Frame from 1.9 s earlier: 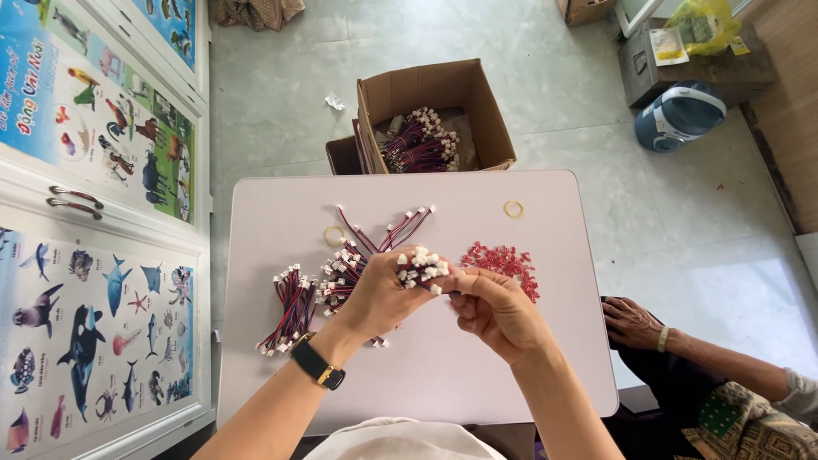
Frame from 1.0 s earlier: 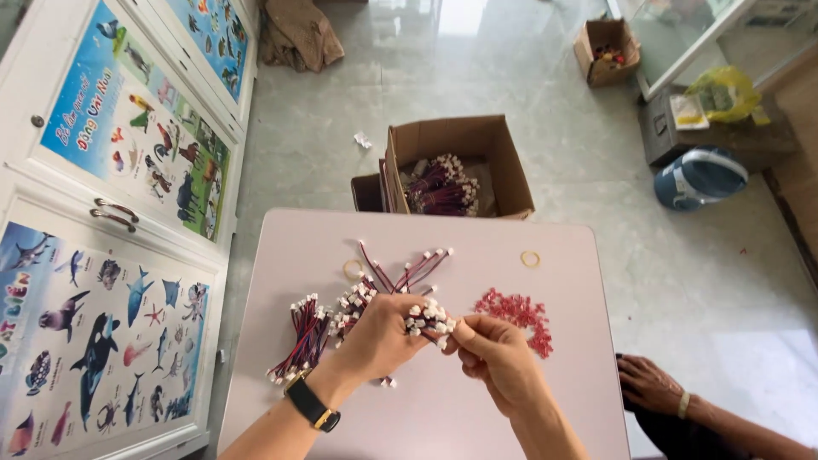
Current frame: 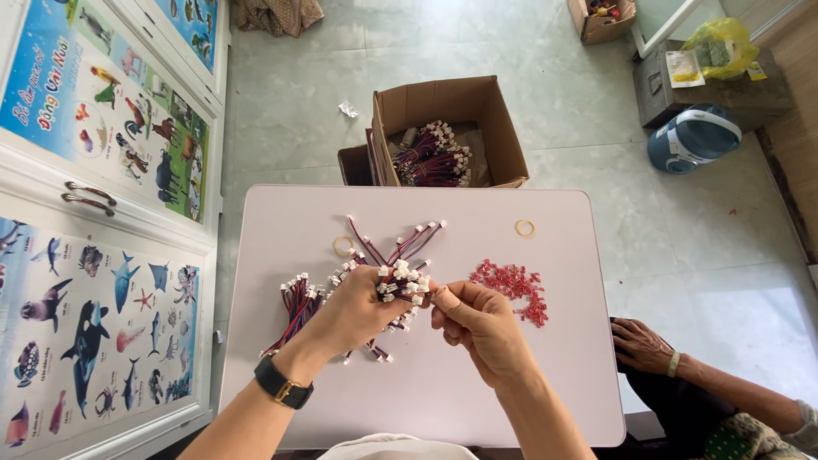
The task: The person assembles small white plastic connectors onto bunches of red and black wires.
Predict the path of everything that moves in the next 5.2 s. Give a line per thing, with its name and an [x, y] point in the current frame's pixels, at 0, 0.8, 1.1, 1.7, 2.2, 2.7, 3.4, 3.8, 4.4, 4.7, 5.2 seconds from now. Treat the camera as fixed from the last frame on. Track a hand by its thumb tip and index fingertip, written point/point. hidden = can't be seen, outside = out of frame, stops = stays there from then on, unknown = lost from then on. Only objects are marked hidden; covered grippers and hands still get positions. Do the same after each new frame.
bunch of red and black wires with white connectors: [399, 286] [361, 283] [470, 283] [465, 287] [458, 275] [441, 292] [424, 293] [424, 297] [412, 288] [397, 287] [463, 281]
single red and black wire: hidden [389, 319] [400, 324] [424, 333] [443, 311] hidden hidden hidden hidden hidden hidden
left hand: [418, 296]/[429, 287] [387, 295]/[379, 301] [464, 294]/[461, 285] [452, 289]/[455, 282] [473, 299]/[465, 299] [461, 304]/[455, 299] [445, 308]/[451, 292] [439, 313]/[446, 298] [434, 313]/[437, 307] [408, 300]/[401, 291] [468, 290]/[461, 280]
right hand: [441, 288]/[433, 301] [407, 327]/[411, 326] [409, 332]/[418, 324] [436, 341]/[437, 340] [474, 306]/[464, 307] [469, 306]/[459, 309] [464, 298]/[449, 300] [465, 303]/[453, 309] [450, 302]/[442, 317] [421, 310]/[414, 314] [424, 358]/[425, 353]

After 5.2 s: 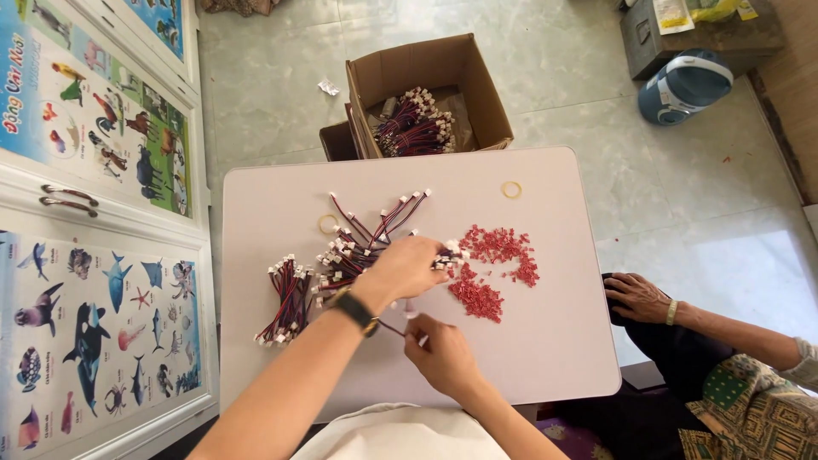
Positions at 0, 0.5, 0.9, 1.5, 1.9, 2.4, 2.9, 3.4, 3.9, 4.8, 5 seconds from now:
bunch of red and black wires with white connectors: [442, 259] [453, 265] [444, 254] [403, 263] [402, 265] [402, 270] [392, 276] [376, 268] [455, 264] [458, 283] [415, 304]
single red and black wire: [390, 328] [406, 321] [430, 288] hidden hidden hidden hidden hidden hidden hidden hidden
single red and black wire: hidden hidden [381, 320] [381, 320] [381, 320] [381, 320] [381, 320] [381, 320] [396, 362] hidden hidden
left hand: [447, 268]/[440, 260] [436, 265]/[445, 256] [448, 266]/[439, 261] [426, 284]/[420, 277] [427, 279]/[421, 271] [419, 287]/[415, 278] [414, 296]/[412, 284] [395, 279]/[389, 293] [440, 259]/[442, 262] [454, 299]/[453, 283] [423, 315]/[427, 297]
right hand: [409, 340]/[411, 336] [429, 319]/[420, 323] [450, 281]/[441, 283] [434, 282]/[425, 288] [442, 274]/[435, 279] [441, 278]/[433, 273] [431, 280]/[425, 292] [403, 318]/[406, 310] [422, 331]/[417, 327] [466, 289]/[461, 300] [444, 304]/[440, 314]

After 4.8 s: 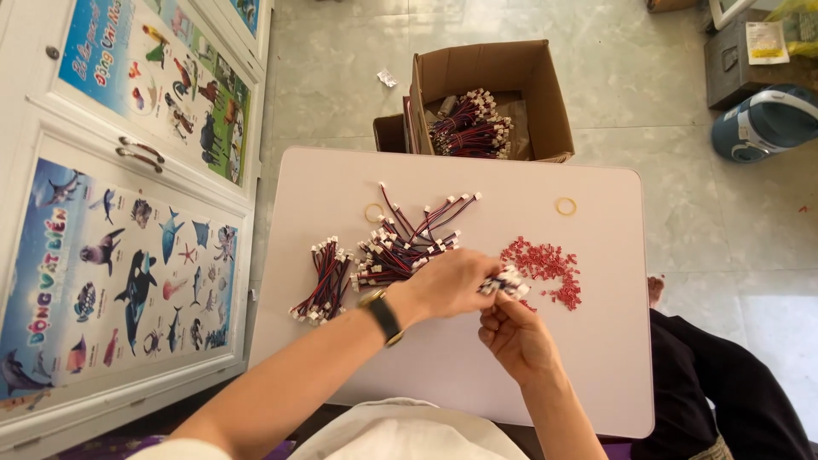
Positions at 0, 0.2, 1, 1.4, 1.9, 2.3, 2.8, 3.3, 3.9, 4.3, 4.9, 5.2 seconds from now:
bunch of red and black wires with white connectors: [500, 284] [456, 297] [428, 294] [421, 283] [400, 266] [415, 256] [443, 297] [494, 274] [454, 291] [434, 285] [428, 282] [414, 283]
single red and black wire: [454, 213] [454, 213] [454, 213] [454, 213] [449, 208] [460, 259] [446, 338] [463, 318] hidden hidden hidden hidden
left hand: [493, 299]/[495, 283] [462, 309]/[469, 292] [442, 309]/[444, 296] [439, 309]/[438, 300] [419, 274]/[417, 290] [444, 264]/[435, 280] [457, 334]/[456, 324] [478, 272]/[479, 272] [473, 310]/[469, 299] [451, 301]/[445, 296] [446, 306]/[445, 301] [427, 298]/[422, 306]
right hand: [504, 292]/[497, 302] [481, 302]/[475, 311] [455, 303]/[444, 307] [449, 306]/[439, 311] [477, 194]/[476, 175] [479, 281]/[477, 289] [484, 315]/[478, 311] [492, 321]/[486, 319] [480, 309]/[470, 309] [470, 298]/[462, 294] [452, 303]/[443, 311] [442, 289]/[439, 295]

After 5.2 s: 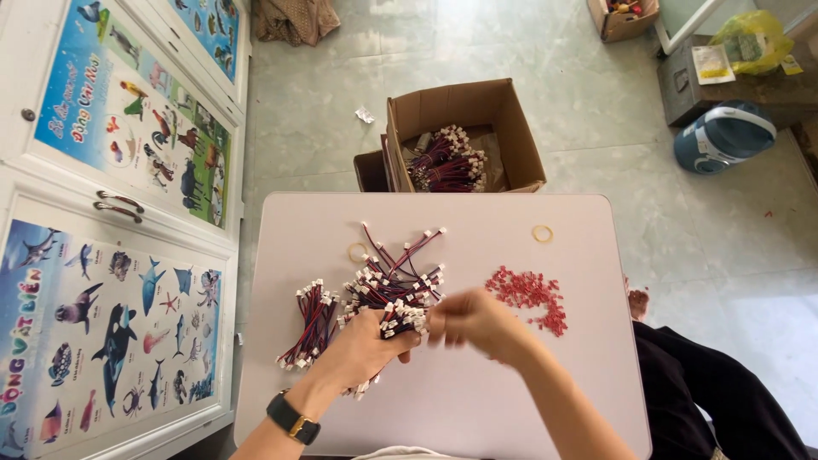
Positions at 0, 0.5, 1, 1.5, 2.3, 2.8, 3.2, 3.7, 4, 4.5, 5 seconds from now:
bunch of red and black wires with white connectors: [400, 322] [349, 288] [364, 289] [443, 330] [435, 356] [430, 345] [422, 350] [401, 362] [394, 359] [394, 365] [380, 363]
single red and black wire: [422, 245] [426, 287] [432, 332] [437, 380] [454, 393] [439, 394] [426, 385] hidden hidden hidden hidden
left hand: [414, 336]/[410, 345] [372, 298]/[360, 314] [394, 292]/[398, 294] [458, 353]/[459, 350] [428, 369]/[461, 330] [437, 355]/[433, 339] [431, 361]/[427, 350] [419, 375]/[416, 374] [412, 372]/[410, 370] [419, 376]/[414, 370] [398, 375]/[396, 383]
right hand: [429, 325]/[427, 331] [413, 247]/[399, 250] [415, 296]/[414, 294] [479, 364]/[470, 361] [484, 383]/[487, 377] [474, 384]/[468, 379] [446, 371]/[438, 373] [433, 369]/[424, 377] [429, 364]/[420, 374] [431, 365]/[424, 376] [427, 342]/[425, 343]

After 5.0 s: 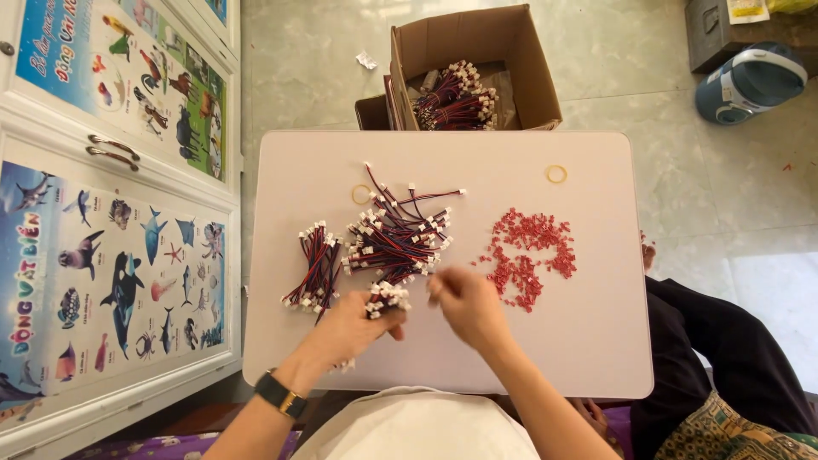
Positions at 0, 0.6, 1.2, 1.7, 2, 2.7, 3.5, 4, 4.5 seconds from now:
bunch of red and black wires with white connectors: [383, 304] [433, 287] [375, 250] [379, 256] [376, 260] [378, 277] [443, 296] [452, 291] [417, 285]
single red and black wire: hidden [408, 232] [417, 250] hidden hidden hidden hidden hidden hidden
single red and black wire: hidden hidden hidden hidden hidden hidden [410, 230] [418, 237] [432, 243]
left hand: [401, 315]/[400, 324] [428, 294]/[429, 286] [401, 269]/[402, 265] [404, 268]/[407, 263] [408, 269]/[407, 265] [395, 289]/[391, 300] [442, 310]/[437, 296] [454, 304]/[452, 294] [439, 297]/[438, 294]
right hand: [431, 285]/[429, 286] [442, 226]/[436, 231] [428, 265]/[429, 243] [423, 263]/[416, 263] [419, 259]/[412, 274] [443, 238]/[433, 230] [446, 219]/[436, 219] [452, 231]/[443, 230] [472, 243]/[463, 238]

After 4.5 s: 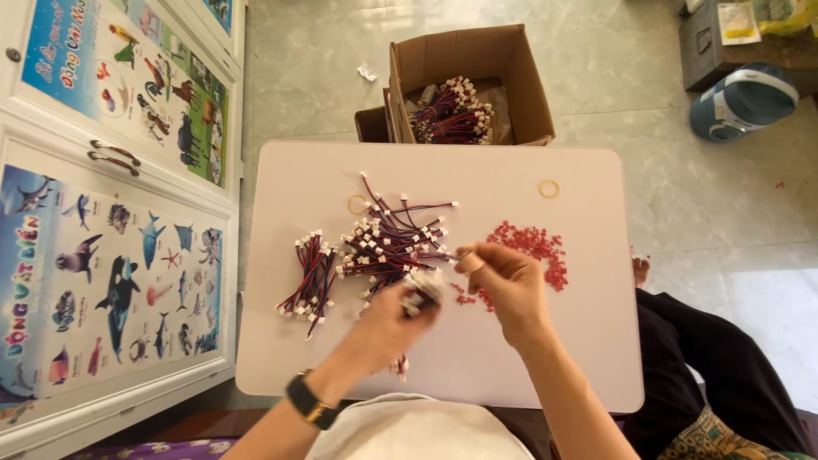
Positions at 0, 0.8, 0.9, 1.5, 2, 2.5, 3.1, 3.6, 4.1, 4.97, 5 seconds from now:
bunch of red and black wires with white connectors: [417, 296] [386, 288] [390, 289] [391, 292] [427, 298] [426, 298] [383, 272] [383, 270] [390, 277] [376, 284] [369, 281]
left hand: [438, 310]/[438, 307] [406, 301]/[410, 289] [407, 303]/[403, 292] [409, 312]/[405, 308] [434, 309]/[428, 295] [441, 308]/[440, 297] [413, 279]/[421, 272] [407, 283]/[411, 271] [408, 292]/[406, 282] [395, 299]/[394, 303] [389, 296]/[390, 302]
right hand: [471, 257]/[463, 252] [429, 290]/[426, 277] [426, 293]/[418, 293] [412, 307]/[405, 318] [451, 259]/[443, 252] [454, 245]/[441, 242] [431, 266]/[420, 277] [432, 285]/[422, 275] [424, 282]/[412, 286] [458, 280]/[452, 278] [469, 273]/[465, 269]

